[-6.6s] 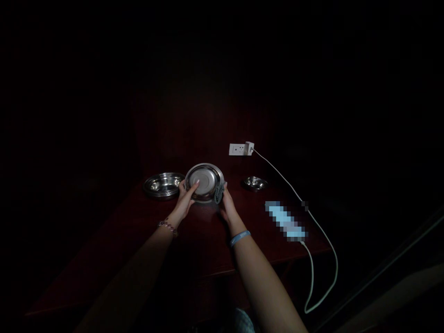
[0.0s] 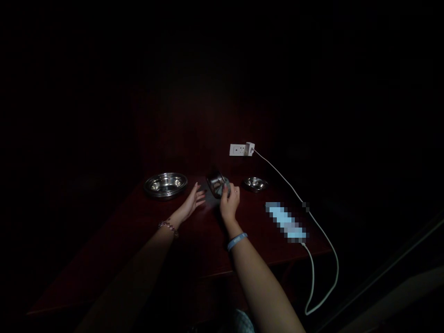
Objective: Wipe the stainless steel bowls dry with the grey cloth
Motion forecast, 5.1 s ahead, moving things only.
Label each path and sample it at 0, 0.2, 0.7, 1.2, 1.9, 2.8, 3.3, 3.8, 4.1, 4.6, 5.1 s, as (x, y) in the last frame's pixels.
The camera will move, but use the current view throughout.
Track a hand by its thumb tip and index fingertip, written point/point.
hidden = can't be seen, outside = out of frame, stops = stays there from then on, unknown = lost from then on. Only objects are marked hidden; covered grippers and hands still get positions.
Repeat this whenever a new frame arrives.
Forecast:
grey cloth: (225, 186) (211, 193) (197, 198) (199, 199) (210, 189) (196, 202) (205, 202) (202, 212) (201, 220) stops
stainless steel bowl: (216, 183) (209, 188) (203, 186) (198, 184) (210, 194) (204, 192) (196, 185) (184, 179) (189, 179) (205, 191) (206, 192)
left hand: (196, 181)/(203, 183) (192, 180)/(211, 189) (188, 176)/(200, 179) (182, 179)/(191, 177) (197, 184)/(203, 184) (191, 182)/(194, 185) (178, 179)/(188, 178) (163, 180)/(173, 175) (164, 177)/(176, 174) (188, 182)/(197, 182) (193, 184)/(201, 183)
right hand: (225, 184)/(221, 187) (211, 190)/(209, 191) (195, 203)/(196, 196) (199, 197)/(199, 193) (211, 190)/(211, 181) (196, 203)/(194, 197) (207, 189)/(199, 194) unknown

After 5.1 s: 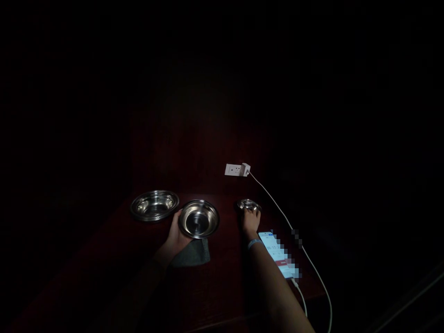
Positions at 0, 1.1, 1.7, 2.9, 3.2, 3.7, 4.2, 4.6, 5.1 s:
stainless steel bowl: (198, 219) (198, 221) (199, 221) (245, 206) (248, 207) hidden hidden hidden hidden
small stainless steel bowl: (248, 206) (198, 217) (199, 218) (246, 204) (248, 205) stops
left hand: (185, 210)/(194, 209) (183, 209)/(192, 208) (182, 209)/(194, 208) (191, 213)/(201, 213) (191, 212)/(202, 213) (177, 206)/(181, 202) (162, 209)/(165, 203) (161, 214)/(159, 218) (156, 209)/(156, 208)
right hand: (245, 213)/(243, 210) (193, 230)/(188, 224) (193, 237)/(188, 227) (242, 211)/(238, 209) (244, 212)/(241, 209) (236, 211)/(240, 200) (168, 256)/(173, 237) (169, 261)/(171, 245) (169, 260)/(171, 245)

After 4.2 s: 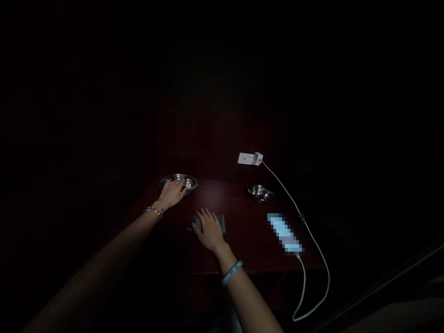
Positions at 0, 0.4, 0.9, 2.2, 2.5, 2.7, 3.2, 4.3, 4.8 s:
grey cloth: (210, 223) (210, 223) (210, 223) (210, 223) (210, 223) (212, 227) (217, 254) (238, 192) (228, 190)
stainless steel bowl: (178, 184) (178, 184) (179, 185) (204, 208) (184, 201) (187, 202) (202, 211) (209, 188) (211, 193)
left hand: (186, 187)/(188, 183) (186, 192)/(183, 196) (182, 187)/(182, 187) (196, 210)/(198, 205) (174, 204)/(182, 202) (175, 203)/(184, 201) (189, 207)/(197, 206) (198, 188)/(203, 186) (199, 189)/(207, 189)

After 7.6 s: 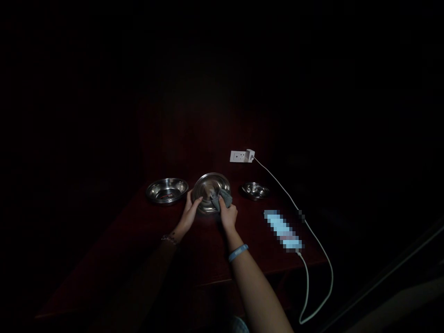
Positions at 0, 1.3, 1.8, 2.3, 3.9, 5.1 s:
left hand: (202, 197)/(197, 188) (195, 193)/(196, 189) (210, 204)/(211, 198) (195, 198)/(195, 196) (202, 205)/(200, 201) (202, 198)/(201, 192)

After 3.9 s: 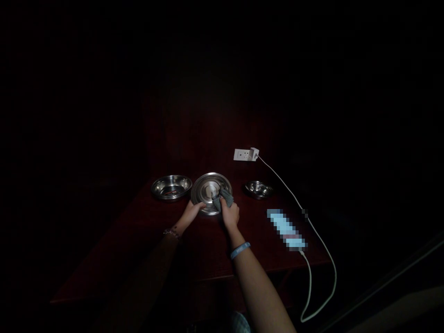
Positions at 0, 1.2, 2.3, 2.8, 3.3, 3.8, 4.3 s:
left hand: (205, 203)/(204, 199) (206, 195)/(204, 189) (213, 202)/(207, 188) unknown

